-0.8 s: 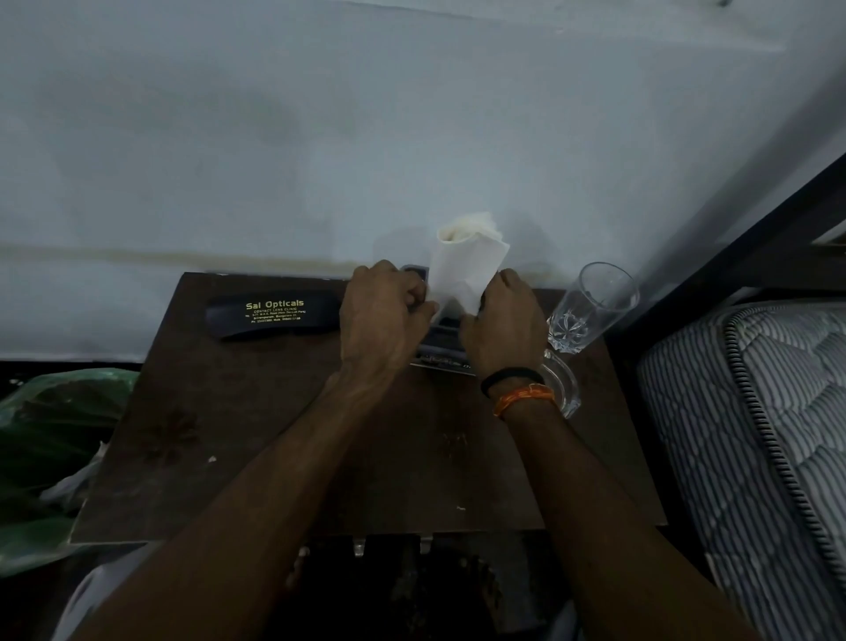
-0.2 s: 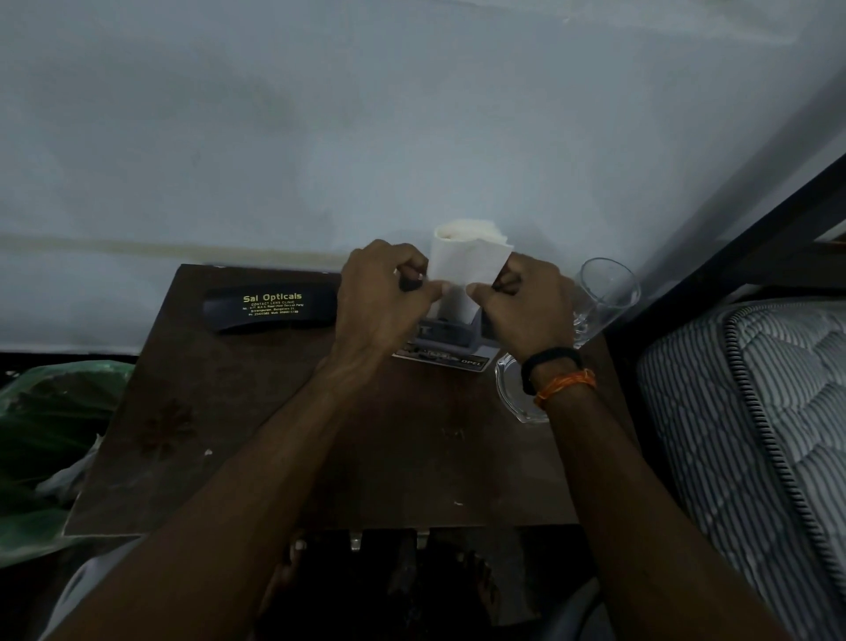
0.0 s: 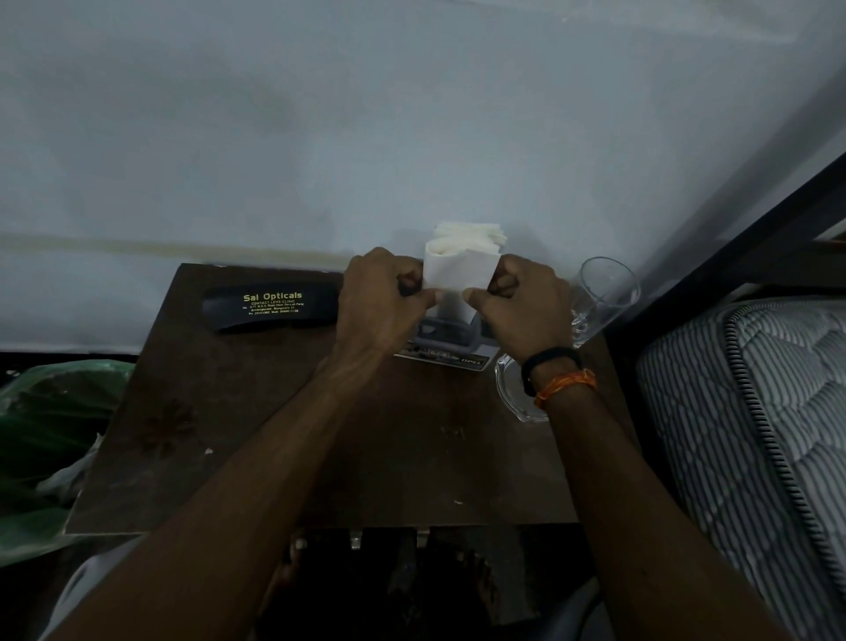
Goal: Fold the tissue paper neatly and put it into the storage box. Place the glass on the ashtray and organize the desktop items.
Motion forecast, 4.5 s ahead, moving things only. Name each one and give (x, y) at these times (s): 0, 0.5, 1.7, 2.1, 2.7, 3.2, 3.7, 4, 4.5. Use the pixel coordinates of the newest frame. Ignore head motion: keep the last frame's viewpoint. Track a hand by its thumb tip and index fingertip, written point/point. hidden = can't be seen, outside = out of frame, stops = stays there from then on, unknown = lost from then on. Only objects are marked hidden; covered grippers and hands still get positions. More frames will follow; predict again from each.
clear drinking glass: (599, 299) (599, 299) (599, 299) (599, 299) (595, 302) (622, 305) (564, 364) stops
left hand: (445, 289)/(431, 270) (440, 293)/(426, 283) (411, 384)/(389, 373) (411, 414)/(389, 382) (415, 407)/(392, 362) stops
right hand: (467, 288)/(477, 276) (469, 286)/(480, 277) (580, 331)/(574, 348) (586, 313)/(623, 313) (553, 298)/(614, 282) (582, 294)/(645, 277) (525, 356)/(591, 328) (526, 364)/(592, 331) (496, 410)/(577, 368)

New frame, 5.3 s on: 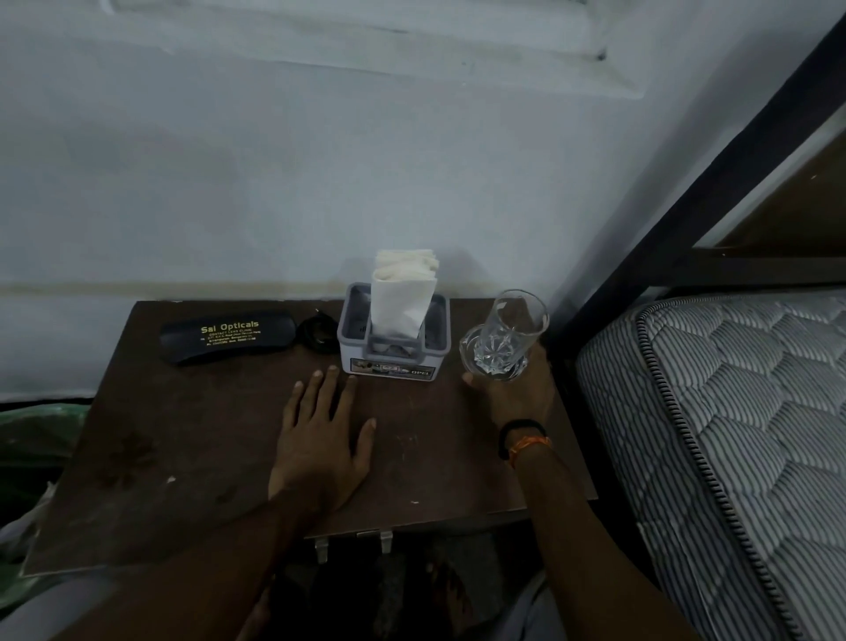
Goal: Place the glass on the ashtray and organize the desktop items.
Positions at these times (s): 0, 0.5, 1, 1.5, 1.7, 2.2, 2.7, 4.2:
clear drinking glass: (509, 332) (509, 302) stops
round glass ashtray: (493, 354) (494, 325) stops
gray plastic storage box: (394, 341) (394, 341) (394, 341) (394, 341) (394, 341) (401, 335) (408, 327) (408, 327)
black eyeglass case: (227, 336) (227, 336) (227, 336) (227, 336) (227, 336) (227, 336) (227, 336) (199, 328)
left hand: (371, 418)/(349, 377) (370, 417)/(347, 380) (370, 417)/(347, 377) (370, 423)/(325, 372) (372, 423)/(316, 359) (396, 411)/(348, 339) (374, 390)/(355, 344) (221, 343)/(207, 298)
right hand: (461, 377)/(509, 342) (466, 348)/(510, 314) (458, 382)/(500, 349) (409, 404)/(447, 366) (405, 397)/(442, 362) (409, 379)/(433, 353) (417, 374)/(432, 364) (303, 350)/(318, 332)

